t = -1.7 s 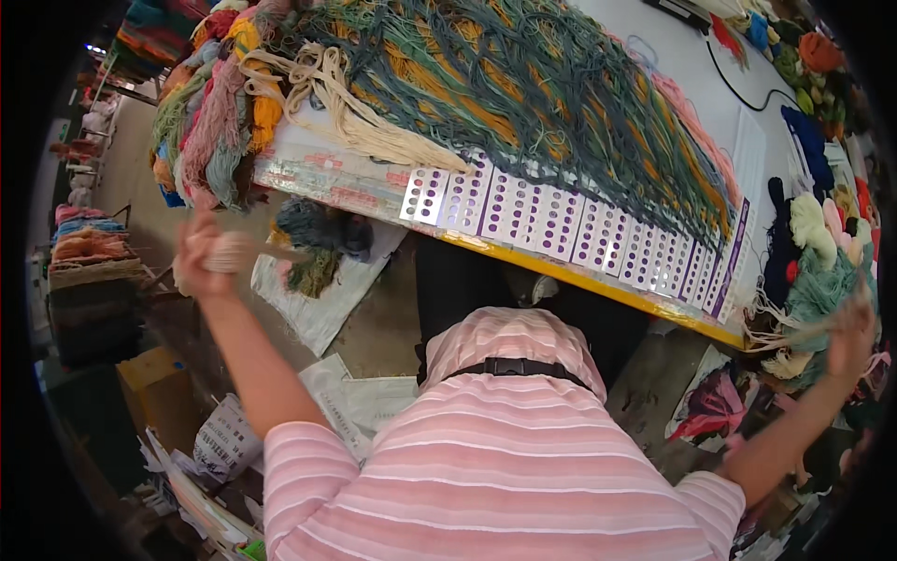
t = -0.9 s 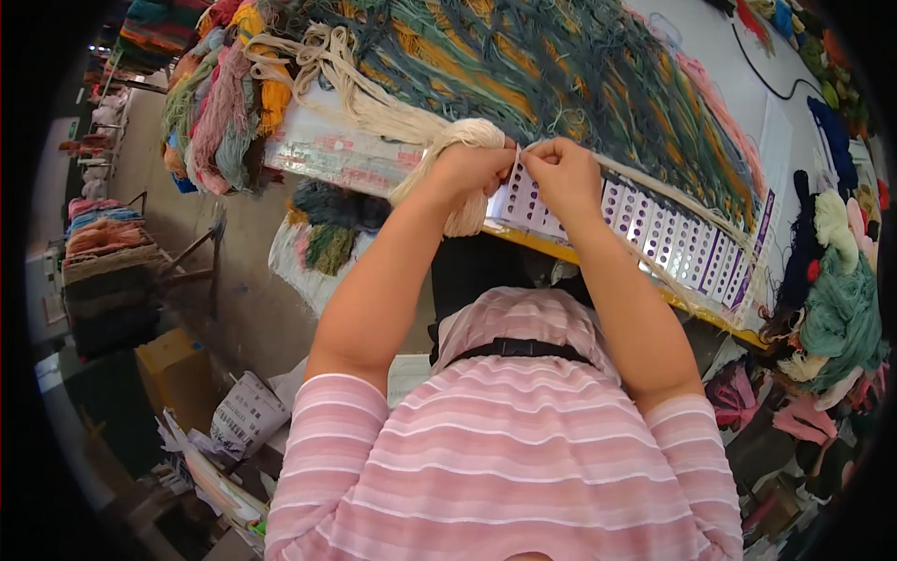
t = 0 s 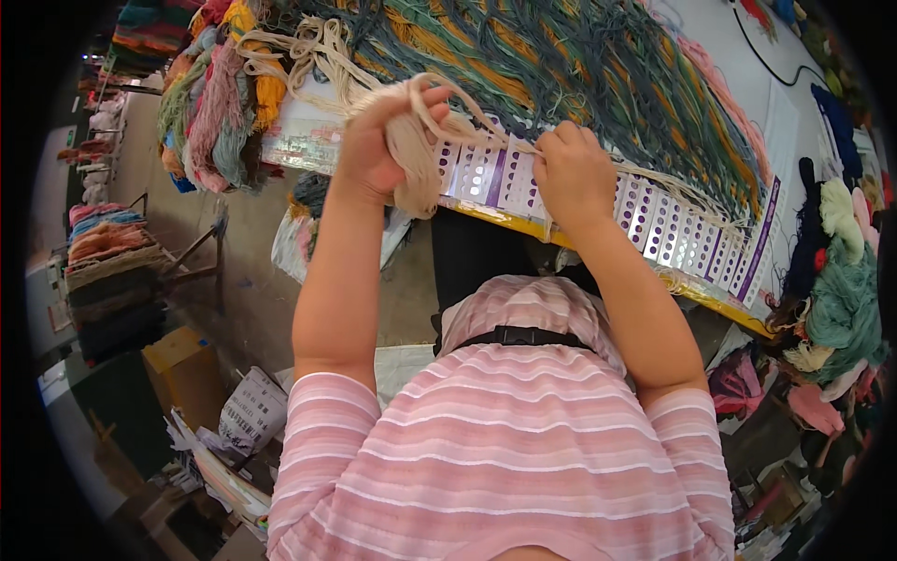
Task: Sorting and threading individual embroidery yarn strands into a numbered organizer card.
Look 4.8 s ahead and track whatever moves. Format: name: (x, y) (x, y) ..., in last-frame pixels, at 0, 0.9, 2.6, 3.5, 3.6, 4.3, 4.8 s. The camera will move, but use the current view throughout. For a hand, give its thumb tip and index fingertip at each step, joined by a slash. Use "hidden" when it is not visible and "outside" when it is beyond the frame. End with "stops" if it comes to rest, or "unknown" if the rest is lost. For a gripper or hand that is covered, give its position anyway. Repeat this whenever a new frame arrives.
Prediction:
large cream yarn skein: (409, 147) (314, 101) (418, 196) (401, 189) (400, 187) (391, 190) (392, 184)
thin cream yarn strand bundle: (512, 143) (422, 85) hidden hidden hidden hidden hidden
left hand: (407, 88)/(423, 93) (278, 19)/(284, 20) (470, 214)/(489, 145) (460, 231)/(479, 148) (461, 235)/(480, 149) (461, 239)/(462, 122) (454, 217)/(463, 121)
right hand: (547, 154)/(548, 149) (539, 158)/(539, 142) (503, 249)/(484, 251) (515, 224)/(497, 230) (510, 231)/(492, 233) (489, 254)/(483, 246) (496, 233)/(496, 226)

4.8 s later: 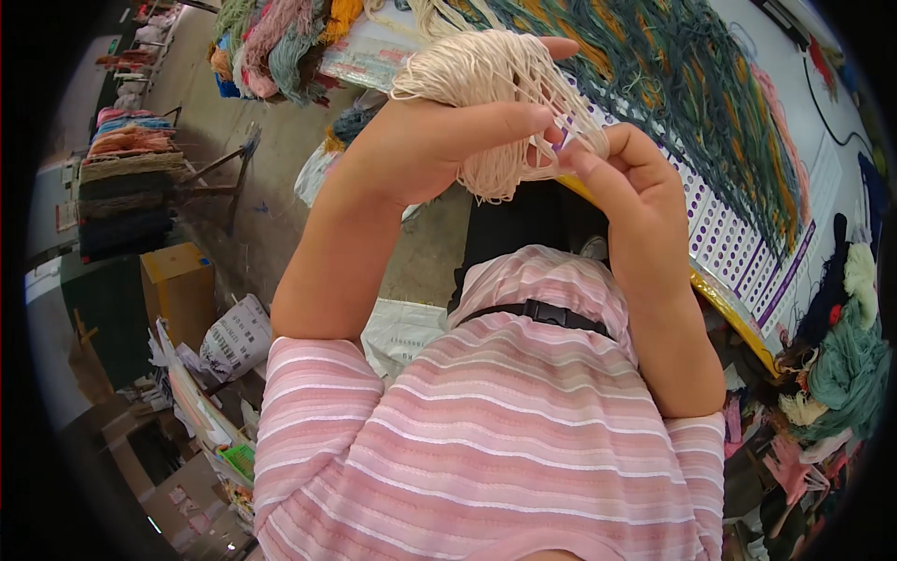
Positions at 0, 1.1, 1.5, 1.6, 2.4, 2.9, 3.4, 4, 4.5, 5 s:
left hand: (552, 121)/(569, 48) (550, 143)/(566, 47) (544, 141)/(568, 60) (544, 141)/(571, 62) (561, 123)/(558, 34) (566, 125)/(568, 43) (562, 120)/(564, 35) (558, 125)/(570, 43) (549, 108)/(570, 48) (545, 132)/(567, 44)
right hand: (579, 160)/(578, 155) (582, 170)/(579, 164) (588, 169)/(581, 163) (586, 172)/(581, 164) (586, 164)/(550, 160) (589, 164)/(556, 164) (595, 161)/(567, 167) (605, 158)/(573, 164) stops

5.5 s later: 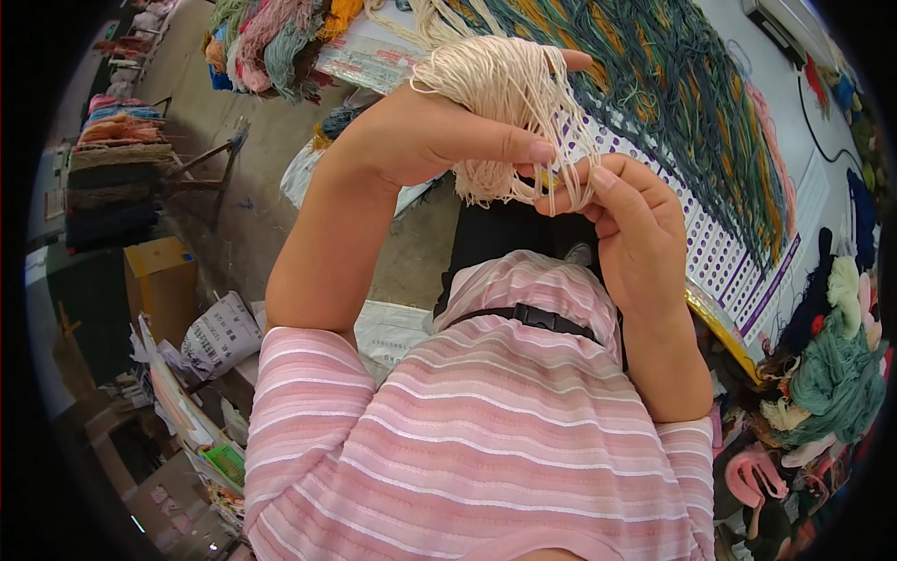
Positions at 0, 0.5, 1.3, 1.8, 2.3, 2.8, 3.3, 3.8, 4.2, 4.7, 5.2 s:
large cream yarn skein: (495, 87) (499, 96) (517, 157) (490, 108) (480, 98) (472, 100) (315, 110) (228, 138) (491, 85) (532, 103) (530, 102)
thin cream yarn strand bundle: hidden hidden (608, 168) (598, 169) (605, 154) (605, 150) (775, 234) (765, 410) (750, 360) (693, 243) (687, 231)
left hand: (552, 154)/(577, 66) (548, 170)/(583, 77) (555, 125)/(609, 105) (557, 156)/(573, 60) (568, 155)/(555, 32) (532, 194)/(563, 42) (233, 140)/(245, 140) (201, 107)/(201, 97) (554, 86)/(565, 82) (597, 135)/(597, 141) (591, 128)/(583, 134)
right hand: (603, 174)/(572, 176) (555, 205)/(545, 199) (575, 188)/(559, 154) (579, 187)/(567, 186) (590, 174)/(578, 161) (600, 170)/(579, 158) (853, 309)/(852, 301) unknown

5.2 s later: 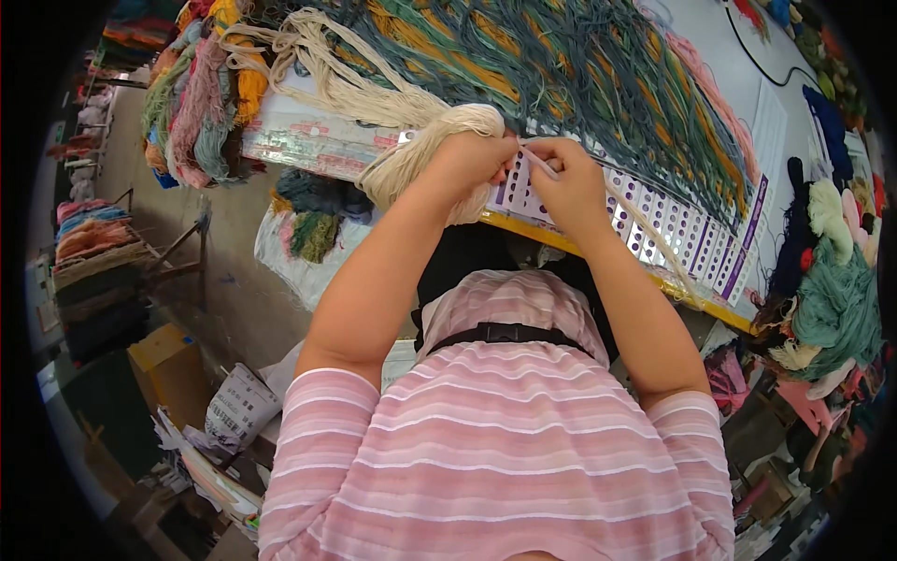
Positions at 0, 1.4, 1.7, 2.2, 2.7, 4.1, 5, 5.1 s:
large cream yarn skein: (446, 133) (285, 106) (341, 133) (416, 233) (388, 221) (411, 242) (377, 215) (377, 215)
thin cream yarn strand bundle: (638, 217) (424, 89) hidden hidden hidden hidden hidden hidden
left hand: (513, 140)/(507, 147) (250, 6)/(250, 10) (340, 44)/(370, 37) (427, 184)/(482, 159) (449, 232)/(469, 181) (420, 206)/(490, 177) (414, 229)/(453, 162) (421, 234)/(453, 163)
right hand: (538, 166)/(535, 150) (537, 162)/(537, 145) (536, 152)/(548, 110) (495, 227)/(473, 233) (495, 250)/(465, 259) (459, 235)/(454, 230) (466, 256)/(459, 247) (468, 255)/(460, 248)

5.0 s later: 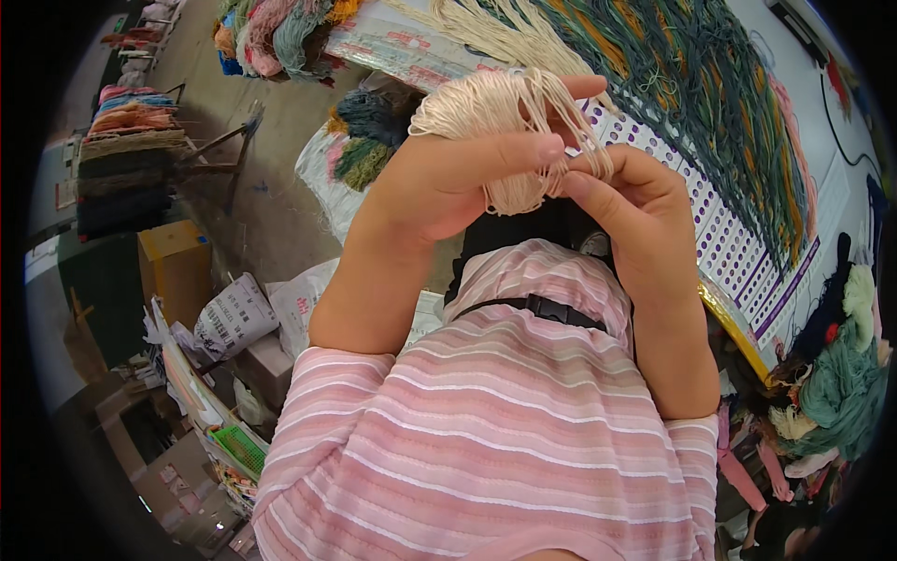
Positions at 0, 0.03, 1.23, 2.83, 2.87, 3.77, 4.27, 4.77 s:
large cream yarn skein: (493, 112) (493, 112) (501, 101) (503, 109) (503, 108) (488, 96) (358, 133) (322, 71)
thin cream yarn strand bundle: hidden hidden hidden (613, 124) (614, 124) (598, 136) (796, 289) (810, 361)
left hand: (545, 128)/(584, 91) (551, 136)/(585, 92) (590, 150)/(593, 70) (557, 88)/(591, 73) (550, 78)/(592, 73) (547, 133)/(566, 76) (184, 115)/(187, 102) (337, 38)/(379, 3)
right hand: (571, 186)/(565, 175) (573, 186)/(566, 177) (607, 172)/(596, 172) (595, 167)/(592, 145) (597, 165)/(592, 142) (580, 161)/(577, 157) (851, 365)/(855, 353) (871, 319)/(868, 285)

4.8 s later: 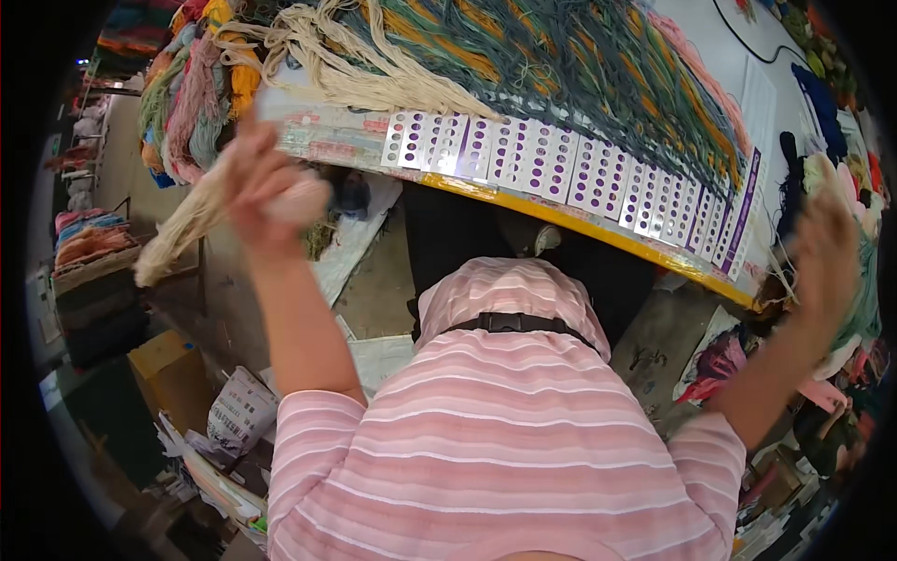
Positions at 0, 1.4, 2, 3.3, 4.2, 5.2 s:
large cream yarn skein: (224, 189) (390, 119) (434, 97) (390, 158) (373, 174) (412, 192)
thin cream yarn strand bundle: (785, 273) (517, 127) (521, 121) hidden hidden hidden
left hand: (226, 158)/(249, 111) (388, 49)/(409, 60) (481, 89)/(472, 93) (445, 158)/(474, 128) (435, 187)/(461, 133) (404, 138)/(475, 121)
right hand: (836, 203)/(819, 171) (546, 155)/(544, 142) (542, 143)/(542, 124) (496, 185)/(475, 186) (496, 190)/(483, 192) (493, 172)/(479, 149)

